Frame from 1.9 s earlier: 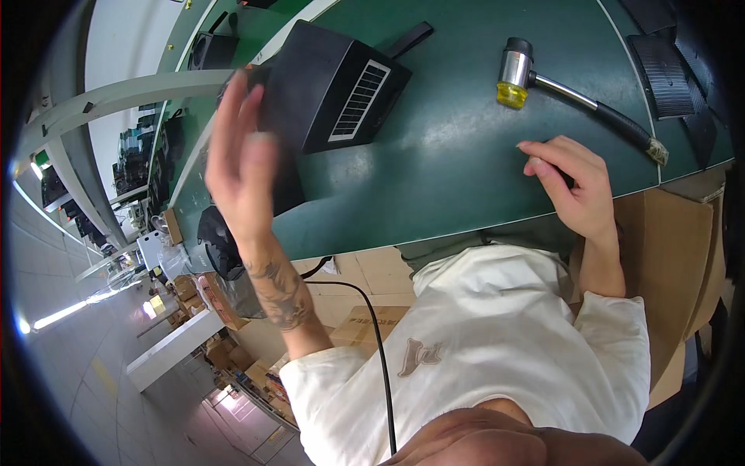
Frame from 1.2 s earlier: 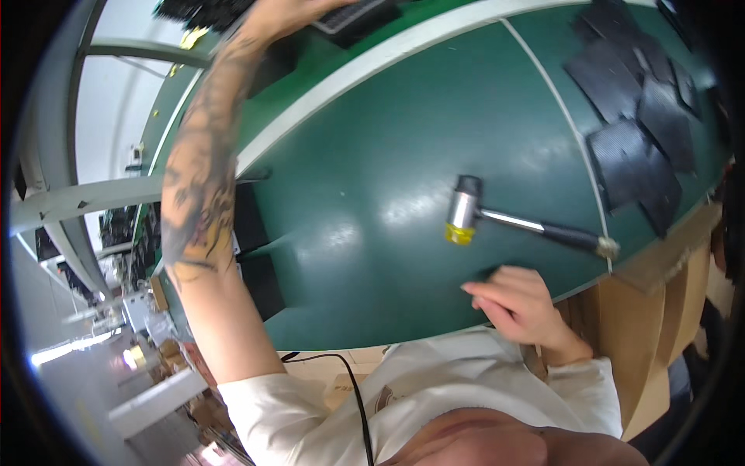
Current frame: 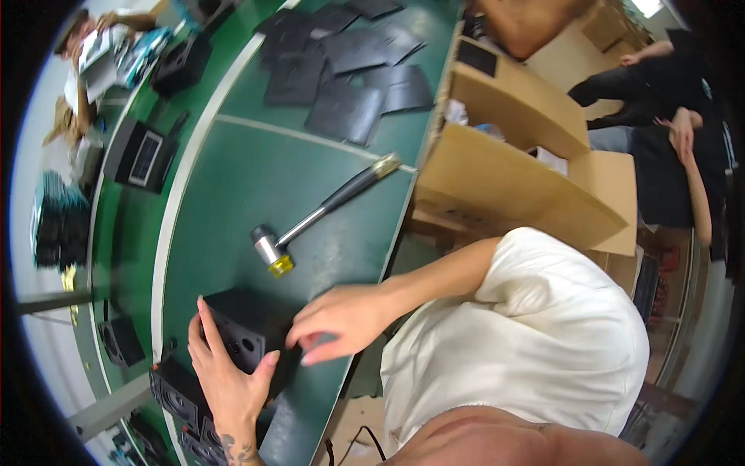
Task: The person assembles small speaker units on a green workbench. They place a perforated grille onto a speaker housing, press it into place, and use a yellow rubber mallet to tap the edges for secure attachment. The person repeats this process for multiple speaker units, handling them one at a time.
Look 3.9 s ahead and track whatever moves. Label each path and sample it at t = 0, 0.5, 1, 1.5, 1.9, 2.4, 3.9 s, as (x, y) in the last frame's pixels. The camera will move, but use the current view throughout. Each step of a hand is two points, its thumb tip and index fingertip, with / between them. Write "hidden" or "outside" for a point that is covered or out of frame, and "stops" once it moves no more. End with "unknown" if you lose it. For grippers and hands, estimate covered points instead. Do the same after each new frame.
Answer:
black speaker housing with orange trim: (247, 333) (260, 347) (262, 343) (260, 351) (282, 342) (281, 342) (284, 331)
black perforated grille: (346, 113) (346, 113) (320, 129) (298, 182) (273, 251) (259, 348) (264, 342)
left hand: (270, 352)/(193, 303) (225, 360)/(206, 344) (233, 367)/(211, 346) (233, 362)/(207, 347) (244, 369)/(209, 357) (243, 368)/(268, 373) (254, 363)/(275, 370)
right hand: (308, 356)/(299, 342) (285, 216)/(272, 192) (311, 159)/(311, 115) (259, 197)/(252, 149) (306, 285)/(248, 251) (288, 351)/(242, 363) (223, 354)/(241, 345)

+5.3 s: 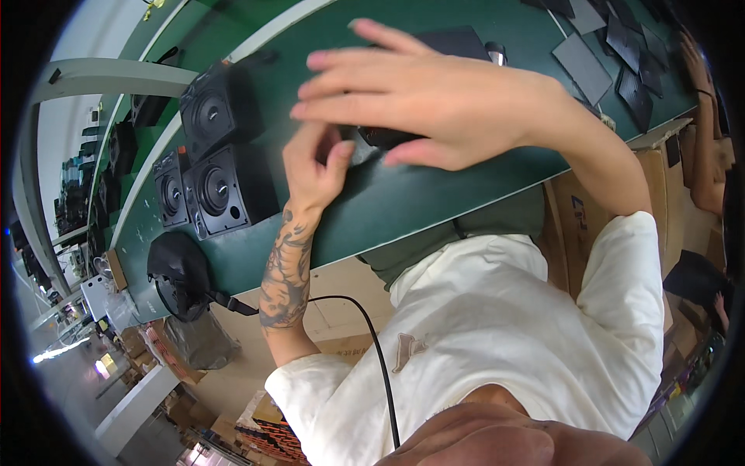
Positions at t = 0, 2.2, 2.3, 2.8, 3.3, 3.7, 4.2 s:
black speaker housing with orange trim: (425, 82) (429, 102) (428, 101) (429, 102) (418, 119) (411, 99) (400, 118)
black perforated grille: hidden (431, 115) (432, 115) (423, 119) (416, 123) (410, 124) (389, 119)
left hand: (357, 139)/(332, 98) (413, 146)/(391, 88) (417, 147)/(395, 88) (400, 146)/(378, 87) (395, 133)/(354, 64) (358, 114)/(345, 67) (327, 85)/(337, 66)
right hand: (400, 128)/(316, 101) (464, 85)/(451, 8) (464, 84)/(450, 7) (451, 106)/(438, 23) (439, 109)/(448, 14) (425, 89)/(433, 29) (396, 50)/(391, 25)

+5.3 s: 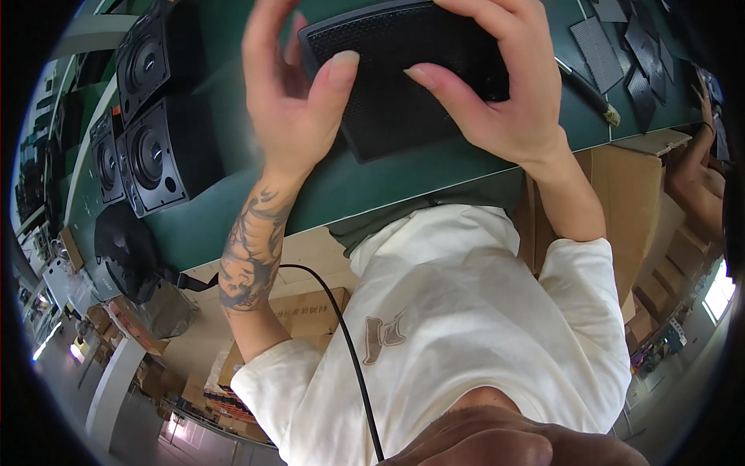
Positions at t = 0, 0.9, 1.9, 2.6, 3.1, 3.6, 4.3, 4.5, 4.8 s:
black speaker housing with orange trim: (402, 79) (385, 32) (381, 32) (387, 55) (391, 52) (383, 64) (383, 64) (387, 64) (383, 69)
black perforated grille: (396, 82) (391, 60) (383, 50) (373, 79) (377, 60) (363, 69) stops
yellow-tipped rubber mallet: (570, 75) (570, 75) (570, 75) (570, 75) (570, 75) (556, 58) outside (457, 1) (521, 53)
left hand: (347, 61)/outside (350, 69)/outside (349, 64)/(324, 6) (285, 60)/(282, 4) (271, 26)/(281, 5) (286, 25)/(304, 14) (299, 27)/(301, 7) stops
right hand: (416, 68)/outside (426, 27)/outside (423, 28)/outside (424, 54)/outside (417, 12)/outside (536, 47)/(528, 5) outside outside (548, 78)/(520, 29)

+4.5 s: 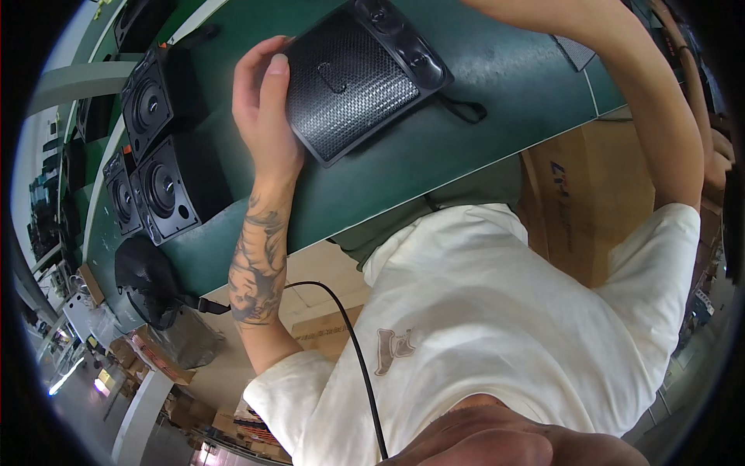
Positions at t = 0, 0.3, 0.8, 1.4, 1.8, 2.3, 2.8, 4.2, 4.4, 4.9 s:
black speaker housing with orange trim: (361, 82) (359, 87) (354, 94) (364, 90) (355, 91) (357, 87) (365, 81) (329, 60) (311, 76) (333, 62)
black perforated grille: (346, 87) (344, 90) (344, 95) (357, 90) (353, 99) (349, 90) (352, 87) (335, 60) (323, 75) (350, 80)
yellow-tipped rubber mallet: (390, 17) (454, 47) (487, 80) (525, 63) (274, 105) (514, 6) (526, 59) stops
left hand: (278, 62)/(280, 42) (276, 63)/(281, 42) (270, 64)/(273, 39) (272, 45)/(293, 24) (227, 58)/(278, 21) (337, 110)/(307, 39) (342, 130)/(329, 38) (279, 100)/(212, 53) (280, 74)/(229, 46) (303, 76)/(228, 47)
right hand: outside (491, 61)/(456, 24) (492, 104)/(476, 79) (515, 90)/(501, 58) (323, 74)/(276, 48) (514, 16)/outside (446, 83)/(410, 2) (389, 63)/outside (384, 73)/(352, 4) (370, 56)/outside

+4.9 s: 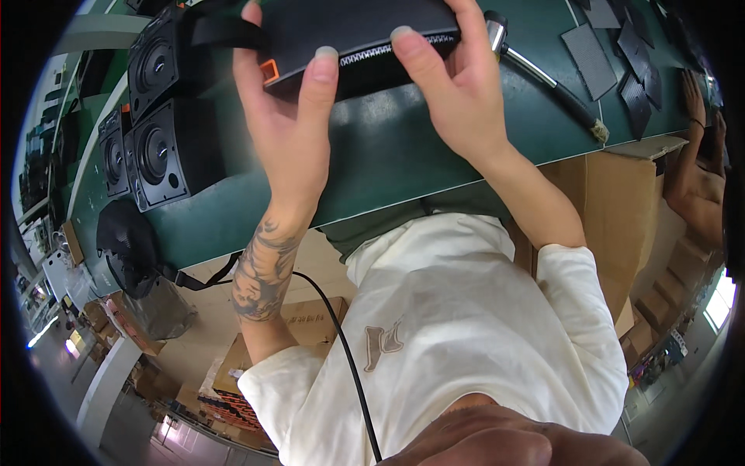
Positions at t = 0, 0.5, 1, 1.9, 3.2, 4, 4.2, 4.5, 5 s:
black speaker housing with orange trim: (359, 44) (365, 59) (354, 68) (344, 59) (350, 42) (343, 41) (350, 80) (341, 76) (344, 76)
black perforated grille: (372, 66) (380, 78) (374, 70) (367, 66) (366, 58) (361, 60) (360, 94) (346, 71) (349, 72)
left hand: (325, 54)/(251, 11) (328, 72)/(230, 25) (308, 67)/(234, 18) (294, 66)/(235, 14) (315, 52)/(256, 0) (298, 39)/(245, 1) (283, 35)/(269, 14) (288, 22)/outside (280, 28)/(279, 15)
right hand: (397, 46)/outside (411, 50)/outside (405, 37)/outside (416, 36)/outside (408, 27)/outside (388, 37)/outside (391, 58)/(381, 10) (377, 7)/outside (360, 26)/(342, 4)

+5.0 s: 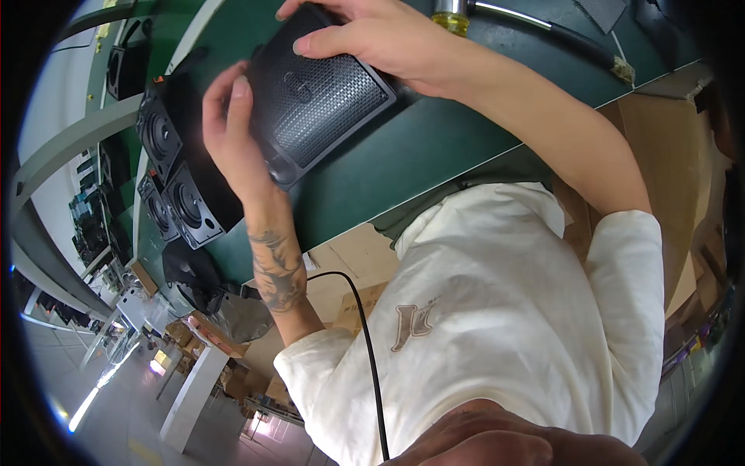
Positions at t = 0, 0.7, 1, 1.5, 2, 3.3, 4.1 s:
black speaker housing with orange trim: (312, 99) (318, 86) (318, 86) (321, 92) (326, 84) (297, 98) (314, 63)
black perforated grille: (317, 92) (339, 76) (339, 77) (338, 83) (335, 77) (307, 88) (332, 57)
yellow-tipped rubber mallet: (530, 21) outside (288, 9) (289, 19) (495, 78) (226, 61) (520, 0)
left hand: (240, 78)/(238, 63) (333, 101)/(317, 53) (335, 100)/(318, 52) (335, 100)/(315, 53) (330, 92)/(317, 48) (324, 164)/(324, 146) (377, 121)/(369, 22)
right hand: (298, 54)/(284, 31) (492, 1)/outside outside outside (526, 98)/(465, 56) (260, 29)/(270, 20) (479, 75)/(460, 60)

